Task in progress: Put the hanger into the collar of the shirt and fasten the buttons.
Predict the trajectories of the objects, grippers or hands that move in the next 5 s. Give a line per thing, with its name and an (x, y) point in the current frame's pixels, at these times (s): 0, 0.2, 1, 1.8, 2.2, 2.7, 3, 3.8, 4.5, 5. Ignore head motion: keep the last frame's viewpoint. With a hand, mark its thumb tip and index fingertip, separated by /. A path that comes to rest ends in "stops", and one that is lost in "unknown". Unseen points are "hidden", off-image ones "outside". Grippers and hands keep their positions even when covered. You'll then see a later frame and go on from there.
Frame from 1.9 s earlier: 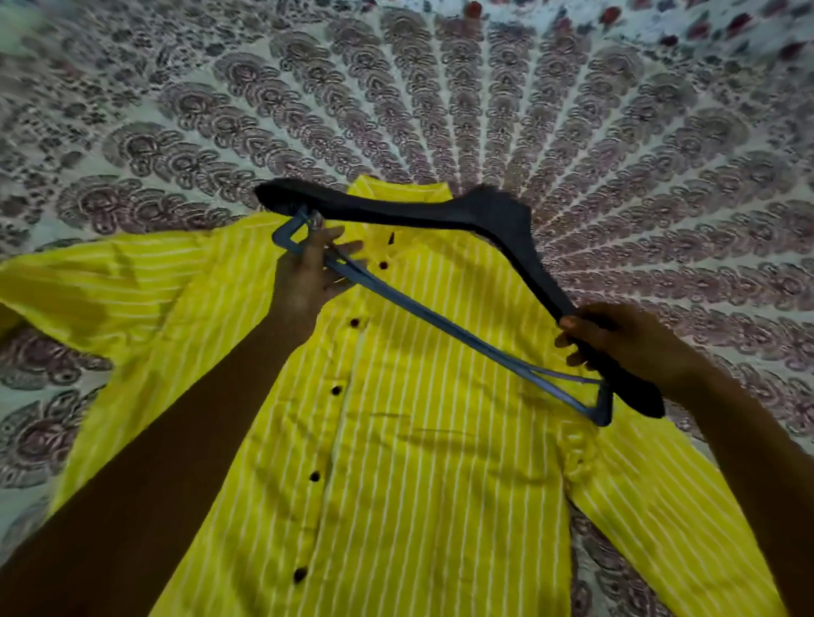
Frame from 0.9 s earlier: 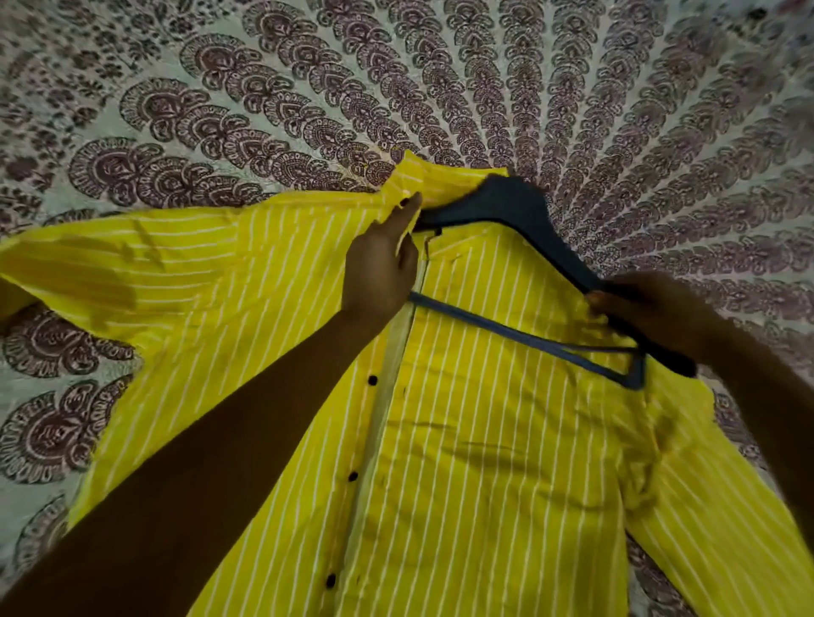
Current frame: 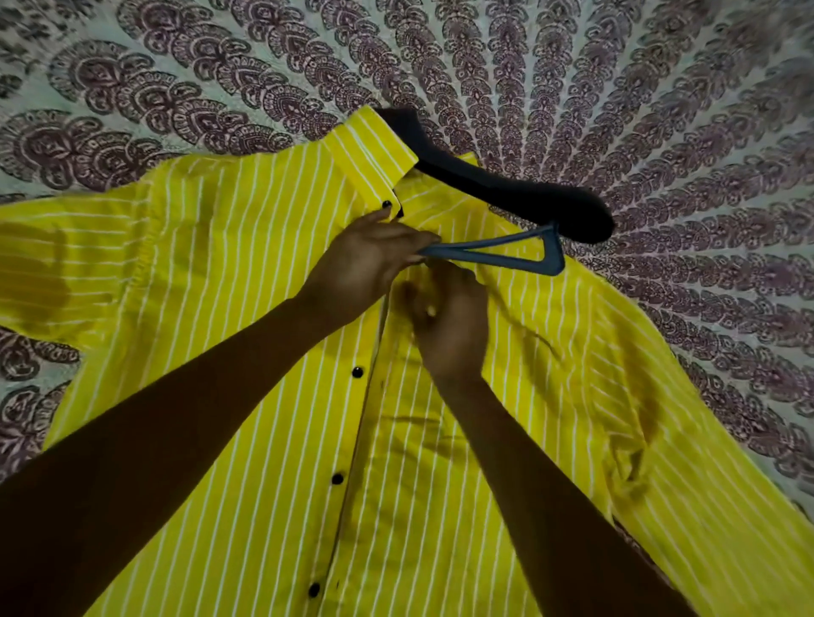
yellow striped shirt: (362, 471) (360, 471) (391, 467) (364, 460) (361, 455) (356, 435) (360, 437) (359, 420) (352, 440) (348, 460)
left hand: (419, 251)/(431, 235) (417, 249)/(432, 232) (426, 259)/(432, 249) (409, 267)/(388, 222) (405, 263)/(388, 220) (392, 369)/(372, 336) (381, 457)/(360, 428) outside outside outside
right hand: (413, 286)/(427, 276) (425, 257)/(431, 248) (438, 192)/(428, 205) (457, 287)/(504, 225) (448, 282)/(486, 215) (380, 465)/(413, 401) (361, 574)/(396, 497) outside outside outside

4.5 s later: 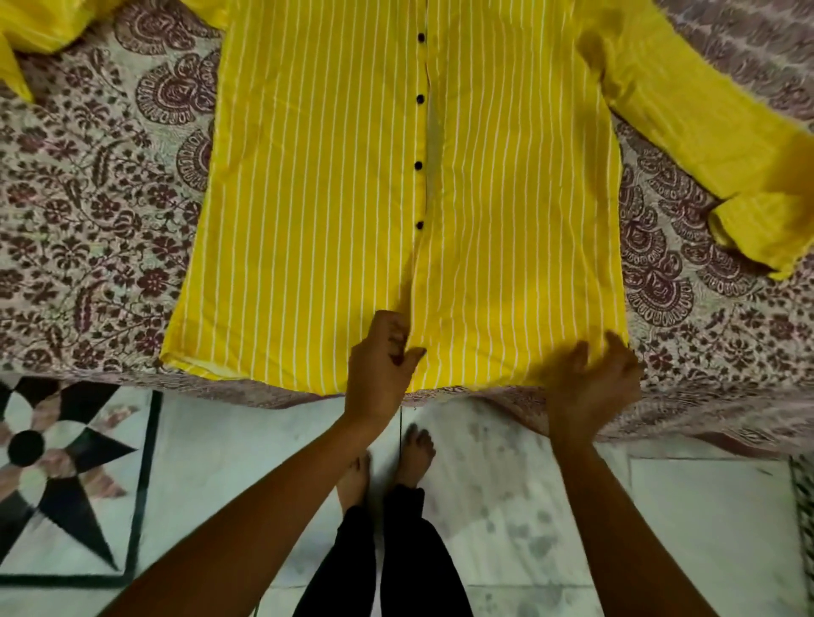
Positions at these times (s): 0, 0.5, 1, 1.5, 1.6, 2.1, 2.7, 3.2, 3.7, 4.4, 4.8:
yellow striped shirt: (413, 134) (418, 139) (412, 151) (412, 144) (413, 144) (409, 140) (415, 133) stops
left hand: (426, 345)/(409, 328) (398, 340)/(394, 317) (358, 339)/(363, 326) (413, 304)/(411, 287) (418, 305)/(407, 287) (426, 302)/(418, 293) (411, 300)/(416, 292) (413, 299)/(415, 294) (410, 296)/(406, 291) (390, 300)/(397, 288) (413, 298)/(415, 294)
right hand: (581, 342)/(601, 333) (580, 343)/(608, 324) (421, 318)/(431, 311) (416, 291)/(435, 294) (414, 284)/(431, 292) (449, 307)/(454, 305) (426, 296)/(444, 284) (436, 298)/(445, 287) (416, 307)/(442, 291) (406, 293)/(437, 288) (422, 302)/(446, 292)

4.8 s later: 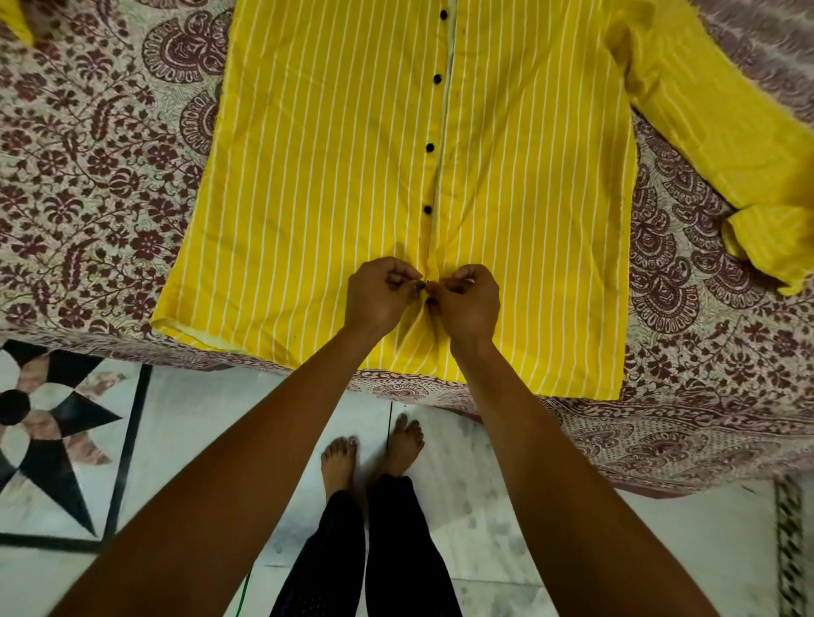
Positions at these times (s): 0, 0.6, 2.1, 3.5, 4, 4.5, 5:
left hand: (414, 284)/(416, 280) (411, 284)/(416, 280) (404, 283)/(401, 272) (426, 210)/(425, 201) (431, 206)/(437, 205) (431, 208)/(434, 203) (432, 200)/(423, 205)
right hand: (423, 288)/(448, 279) (429, 296)/(453, 287) (415, 282)/(443, 268) (445, 216)/(447, 216) (447, 203)/(464, 194) (456, 218)/(467, 202) (431, 217)/(460, 203)

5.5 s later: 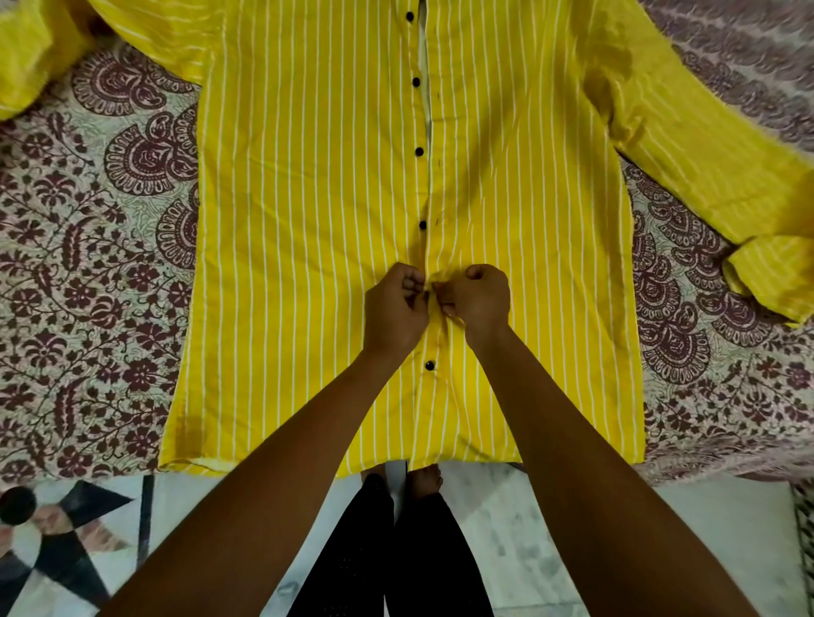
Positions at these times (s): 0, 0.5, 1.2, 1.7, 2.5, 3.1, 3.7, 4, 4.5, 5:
left hand: (420, 293)/(420, 281) (430, 296)/(418, 283) (393, 254)/(397, 245) (409, 222)/(422, 218) (420, 224)/(427, 218) (422, 230)/(424, 217) (420, 224)/(425, 217) (417, 223)/(423, 216) (417, 226)/(420, 218) (420, 229)/(419, 219)
right hand: (434, 289)/(464, 282) (429, 291)/(453, 279) (418, 234)/(433, 221) (430, 216)/(435, 220) (449, 232)/(449, 219) (431, 224)/(456, 210) (437, 224)/(443, 206) (434, 228)/(460, 209) (442, 223)/(453, 205) (440, 225)/(450, 207)

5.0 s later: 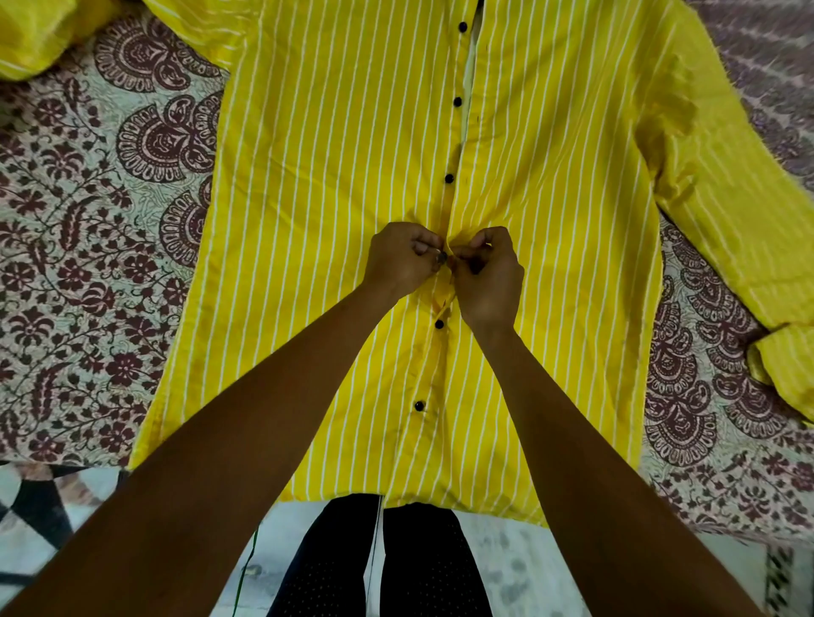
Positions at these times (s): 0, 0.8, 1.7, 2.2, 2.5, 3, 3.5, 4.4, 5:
left hand: (435, 259)/(436, 248) (436, 247)/(424, 241) (408, 182)/(419, 169) (448, 175)/(448, 175) (456, 176)/(460, 170) (443, 181)/(451, 175) (460, 159)/(449, 180) (436, 169)/(438, 160) (455, 98)/(455, 96)
right hand: (456, 260)/(470, 244) (436, 265)/(473, 244) (444, 177)/(460, 172) (470, 186)/(490, 174) (467, 174)/(495, 167) (468, 183)/(489, 169) (459, 178)/(490, 159) (447, 176)/(463, 164) (469, 100)/(483, 104)

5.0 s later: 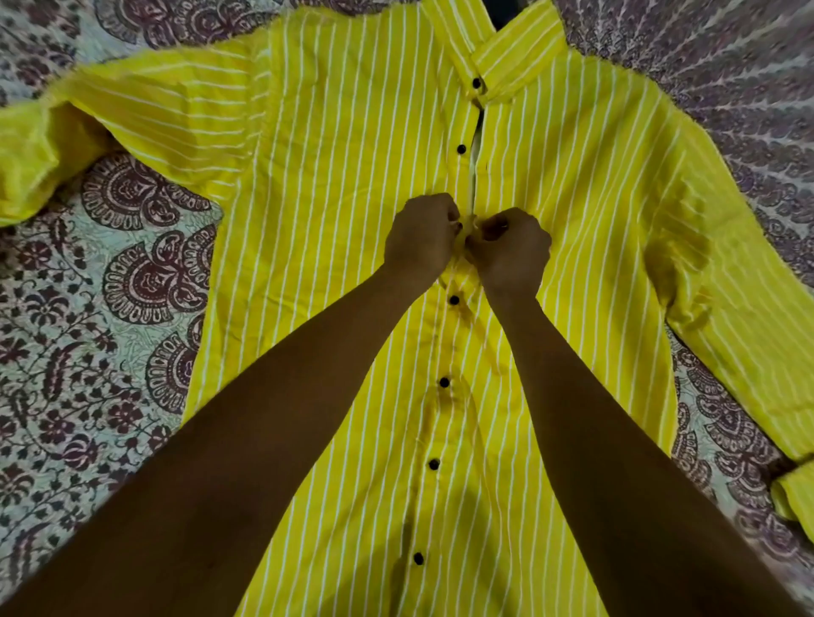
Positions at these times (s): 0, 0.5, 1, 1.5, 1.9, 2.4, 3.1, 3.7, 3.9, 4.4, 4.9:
left hand: (454, 222)/(454, 217) (473, 216)/(470, 212) (467, 216)/(470, 212) (471, 205)/(461, 219) (454, 204)/(450, 205) (451, 204)/(448, 202) (461, 230)/(446, 202) (453, 194)/(453, 195) (451, 142)/(460, 141) (475, 144)/(477, 147) (481, 144)/(481, 140)
right hand: (468, 225)/(483, 225) (484, 235)/(508, 225) (475, 223)/(507, 216) (467, 225)/(506, 209) (462, 216)/(500, 201) (474, 213)/(485, 187) (479, 225)/(501, 201) (480, 209)/(494, 195) (480, 159)/(495, 149) (500, 150)/(518, 131) (501, 165)/(518, 145)

